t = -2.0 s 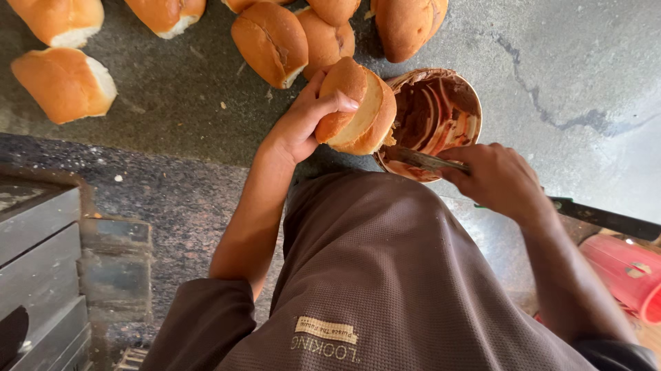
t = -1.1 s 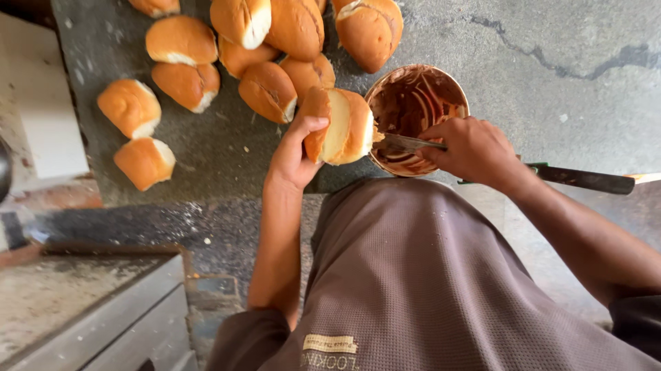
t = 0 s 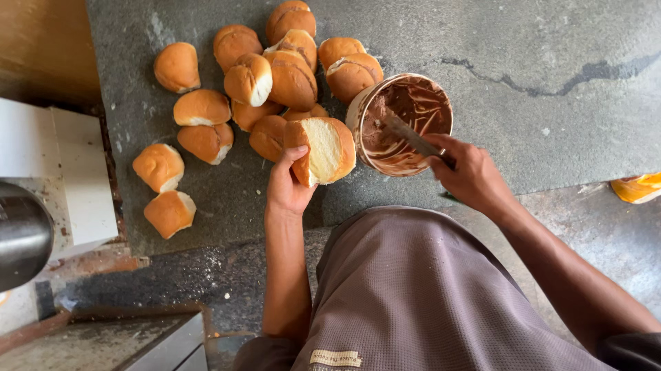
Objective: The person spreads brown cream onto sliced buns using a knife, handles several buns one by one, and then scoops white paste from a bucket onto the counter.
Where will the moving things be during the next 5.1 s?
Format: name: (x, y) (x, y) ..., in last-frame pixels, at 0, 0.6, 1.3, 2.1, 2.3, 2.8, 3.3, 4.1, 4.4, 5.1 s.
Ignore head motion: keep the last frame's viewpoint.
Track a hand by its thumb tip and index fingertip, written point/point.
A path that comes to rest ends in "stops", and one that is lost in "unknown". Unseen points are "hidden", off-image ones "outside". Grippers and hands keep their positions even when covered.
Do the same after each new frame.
long knife with green handle piece: (429, 150) (461, 105) (452, 103) (427, 123) (393, 121) (394, 88) (400, 155) (402, 87) (415, 106) (404, 135)
small white bucket of brown cream: (401, 125) (395, 122) (394, 125) (388, 130) stops
sliced golden bun: (320, 150) (323, 153) (282, 176) (278, 190) (284, 178) (314, 169) (308, 157) (315, 162) (309, 161) (298, 158)
left hand: (301, 150)/(304, 128) (302, 153)/(309, 131) (260, 182)/(267, 165) (255, 201)/(264, 174) (266, 192)/(275, 163) (298, 177)/(303, 152) (282, 161)/(291, 138) (294, 172)/(303, 137) (286, 171)/(300, 142) (276, 157)/(289, 133)
right hand: (433, 162)/(427, 140) (431, 110)/(419, 101) (426, 93)/(420, 96) (417, 132)/(392, 129) (405, 130)/(379, 137) (398, 90)/(376, 89) (400, 164)/(378, 158) (410, 92)/(388, 88) (418, 112)/(397, 103) (394, 141)/(374, 135)

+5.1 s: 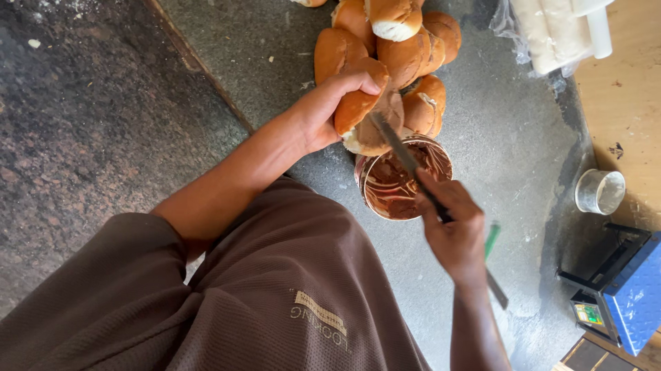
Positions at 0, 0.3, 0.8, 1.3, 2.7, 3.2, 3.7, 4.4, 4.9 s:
long knife with green handle piece: (434, 199) (437, 218) (438, 153) (391, 142) (393, 201) (436, 210) (491, 242) (473, 238) (477, 294)
sliced golden bun: (369, 108) (352, 104) (373, 112) (350, 112) hidden hidden hidden (253, 9) (253, 9)
left hand: (374, 87)/(383, 87) (350, 83)/(361, 82) (364, 94)/(383, 87) (324, 79)/(333, 65) unknown
right hand: (423, 193)/(423, 173) (422, 211)/(418, 195) (428, 170)/(443, 143) (384, 154)/(393, 125) (394, 215)/(391, 188) (441, 233)/(438, 209) (490, 242)/(497, 230) (466, 246)/(475, 234) (465, 282)/(474, 266)

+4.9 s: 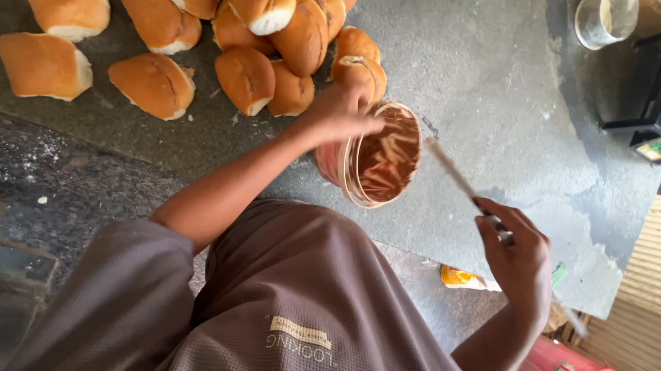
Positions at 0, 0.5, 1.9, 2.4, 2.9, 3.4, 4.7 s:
long knife with green handle piece: (498, 227) (468, 210) (418, 246) (408, 255) (415, 248) (424, 235) (460, 232)
small white bucket of brown cream: (372, 155) (341, 157) (378, 170) (391, 178) stops
sliced golden bun: (70, 14) (70, 14) (70, 14) (70, 14) (70, 14) outside (467, 195)
left hand: (372, 129)/(359, 117) (329, 144)/(302, 133) (359, 150)/(345, 139) outside outside outside (444, 177)/(441, 164)
right hand: (481, 220)/(482, 200) (436, 192)/(424, 180) (420, 230)/(409, 218) (413, 251)/(406, 236) (420, 247)/(413, 230) (430, 234)/(421, 217) (454, 236)/(465, 220)

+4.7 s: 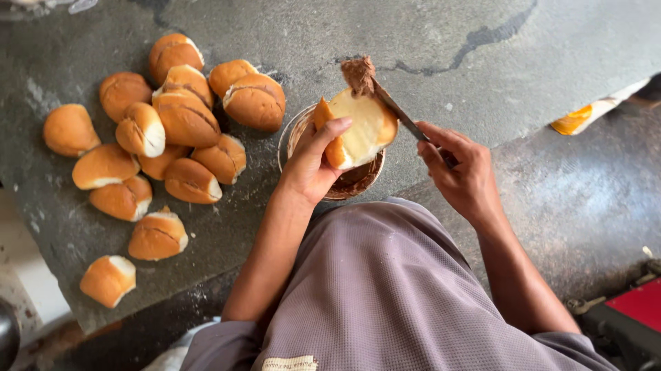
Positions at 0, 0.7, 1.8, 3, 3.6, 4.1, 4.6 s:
long knife with green handle piece: (426, 139) (478, 96) (436, 83) (615, 11) (641, 18) (630, 10) (635, 1)
sliced golden bun: (356, 128) (396, 114) (353, 81) (524, 36) (475, 49) (493, 46) (497, 62)
left hand: (344, 122)/(348, 104) (396, 127)/(370, 98) (327, 93)/(343, 67) (467, 66)/(428, 40) (441, 60)/(415, 39) (451, 69)/(429, 36) (472, 79)/(447, 45)
right hand: (423, 148)/(421, 124) (467, 96)/(465, 81) (436, 97)/(422, 74) (557, 42)/(548, 34) (602, 43)/(589, 27) (587, 42)/(580, 24) (575, 28)/(566, 18)

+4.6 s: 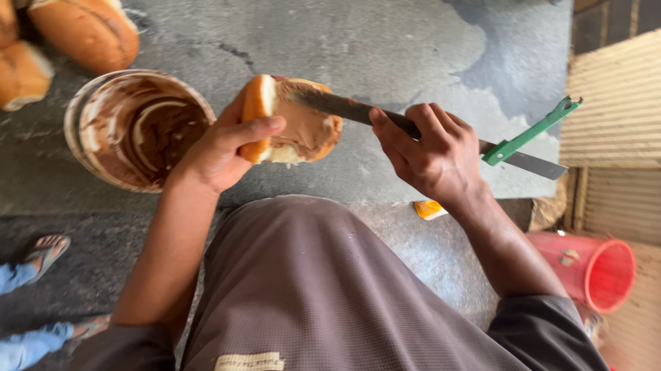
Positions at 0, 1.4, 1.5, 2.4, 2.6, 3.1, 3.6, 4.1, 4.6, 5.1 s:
long knife with green handle piece: (418, 129) (405, 176) (406, 180) (432, 184) (421, 201) (416, 180) (390, 190) (399, 182) (409, 185) (414, 169)
sliced golden bun: (292, 120) (348, 109) (352, 110) (359, 129) (355, 130) (355, 136) (337, 127) (335, 130) (337, 131) (343, 147)
left hand: (275, 124)/(284, 83) (298, 92)/(309, 74) (308, 92)/(316, 76) (333, 117)/(338, 102) (333, 121)/(337, 105) (331, 115)/(341, 113) (309, 95)/(327, 103) (312, 98)/(332, 109) (319, 104)/(336, 110) (329, 134)/(340, 118)
right hand: (380, 127)/(371, 114) (383, 171)/(388, 153) (380, 174)/(383, 155) (417, 181)/(422, 170) (404, 195)/(410, 181) (419, 196)/(415, 177) (389, 201)/(385, 178) (404, 193)/(399, 175) (415, 203)/(409, 187) (403, 181)/(413, 162)

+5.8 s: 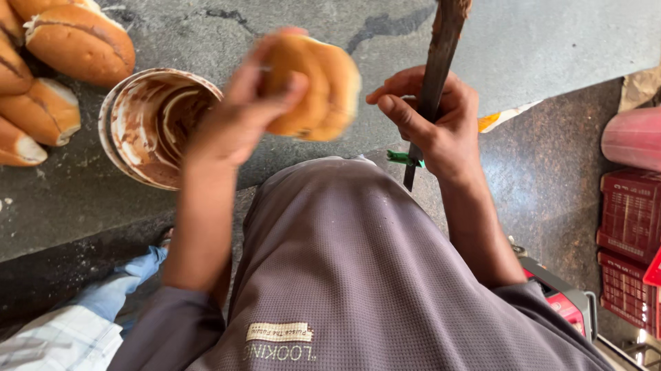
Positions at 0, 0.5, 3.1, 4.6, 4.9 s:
long knife with green handle piece: (432, 88) (420, 95) (288, 78) (357, 72) (350, 71)
sliced golden bun: (308, 88) (70, 180) (75, 183) stops
left hand: (285, 80)/(284, 33) (62, 164)/(16, 162) unknown
right hand: (385, 101)/(390, 91) (388, 99)/(388, 97) (288, 98)/(289, 89) (351, 92)/(352, 89) (343, 92)/(346, 87)

